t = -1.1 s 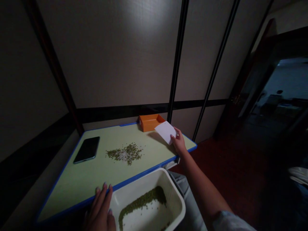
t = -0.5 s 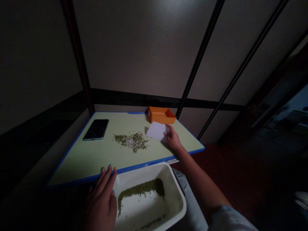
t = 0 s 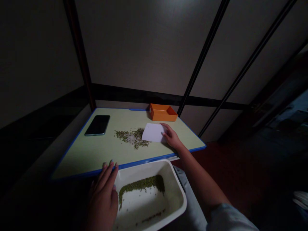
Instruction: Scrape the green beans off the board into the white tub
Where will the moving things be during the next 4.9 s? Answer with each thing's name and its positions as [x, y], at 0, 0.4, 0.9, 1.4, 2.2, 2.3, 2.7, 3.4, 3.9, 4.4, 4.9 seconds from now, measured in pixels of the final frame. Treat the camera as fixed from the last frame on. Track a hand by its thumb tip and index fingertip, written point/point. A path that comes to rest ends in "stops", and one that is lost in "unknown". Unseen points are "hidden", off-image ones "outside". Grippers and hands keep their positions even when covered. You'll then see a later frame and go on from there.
white plastic scraper: [154, 133] [153, 135] [164, 134] [163, 137] [165, 140] [165, 140] [168, 141] [169, 144] [175, 140] [166, 138] [166, 134]
right hand: [163, 134]/[160, 124] [162, 135]/[159, 126] [171, 136]/[172, 128] [171, 138]/[170, 130] [173, 140]/[171, 131] [173, 139]/[171, 131] [176, 141]/[175, 132] [177, 144]/[177, 136] [184, 145]/[187, 134] [175, 146]/[170, 139] [174, 138]/[173, 130]

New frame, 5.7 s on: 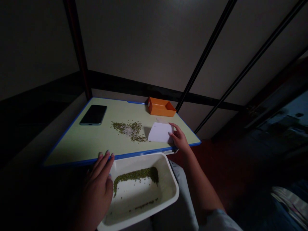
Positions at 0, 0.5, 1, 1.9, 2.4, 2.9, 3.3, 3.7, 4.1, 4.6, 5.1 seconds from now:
white plastic scraper: [160, 133] [162, 135] [162, 134] [161, 136] [160, 139] [163, 136] [165, 137] [156, 153] [151, 149] [167, 140] [163, 141]
right hand: [169, 133]/[168, 124] [170, 135]/[169, 126] [170, 134]/[170, 126] [168, 136]/[167, 125] [167, 137]/[165, 128] [172, 137]/[172, 129] [174, 139]/[176, 137] [168, 160]/[162, 157] [164, 158]/[157, 158] [174, 150]/[170, 148] [175, 148]/[168, 147]

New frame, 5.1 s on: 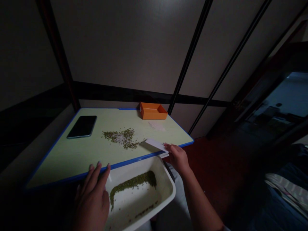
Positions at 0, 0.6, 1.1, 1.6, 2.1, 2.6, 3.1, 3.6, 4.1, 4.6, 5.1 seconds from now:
white plastic scraper: [156, 146] [158, 152] [167, 140] [161, 143] [160, 146] [159, 148] [162, 143] [150, 158] [153, 151] [153, 145] [150, 146]
right hand: [169, 150]/[163, 151] [170, 157]/[164, 158] [174, 141]/[175, 140] [169, 144]/[172, 134] [169, 147]/[172, 136] [167, 147]/[170, 136] [171, 145]/[172, 142] [166, 164]/[157, 164] [164, 159]/[158, 157] [163, 153]/[158, 150] [163, 152]/[156, 149]

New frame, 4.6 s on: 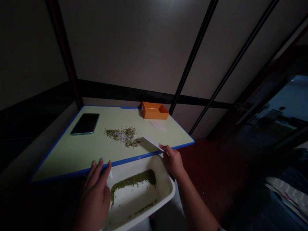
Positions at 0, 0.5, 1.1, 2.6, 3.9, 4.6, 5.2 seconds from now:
white plastic scraper: [154, 144] [152, 145] [151, 153] [149, 153] [156, 135] [148, 142] [160, 133]
right hand: [164, 152]/[158, 149] [163, 151]/[157, 149] [164, 159]/[157, 159] [162, 159]/[156, 159] [165, 144]/[160, 141] [160, 147]/[152, 145] [165, 138]/[166, 139]

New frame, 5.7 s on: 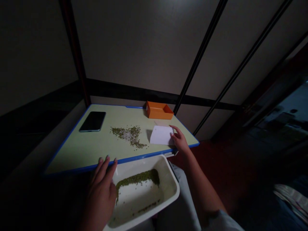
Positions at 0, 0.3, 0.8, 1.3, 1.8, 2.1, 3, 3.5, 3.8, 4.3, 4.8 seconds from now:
white plastic scraper: [162, 135] [161, 137] [162, 143] [163, 145] [170, 136] [174, 134] [161, 132] [164, 136] [163, 144] [161, 149] [157, 151]
right hand: [170, 134]/[169, 127] [171, 136]/[170, 128] [172, 142]/[172, 133] [173, 143]/[174, 135] [178, 139]/[181, 132] [181, 143]/[186, 135] [172, 143]/[164, 136] [173, 143]/[166, 140] [174, 149]/[169, 150] [173, 155]/[168, 157] [171, 157]/[167, 160]

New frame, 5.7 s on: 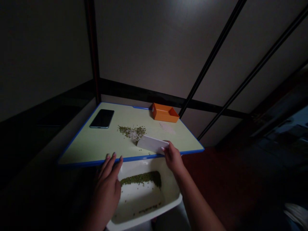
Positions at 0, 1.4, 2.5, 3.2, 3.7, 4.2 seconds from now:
white plastic scraper: [153, 145] [145, 145] [147, 145] [164, 132] [162, 137] [163, 139]
right hand: [164, 148]/[161, 144] [156, 144]/[153, 132] [156, 141]/[154, 133] [173, 134]/[175, 127] [171, 136]/[170, 129] [170, 137]/[169, 131]

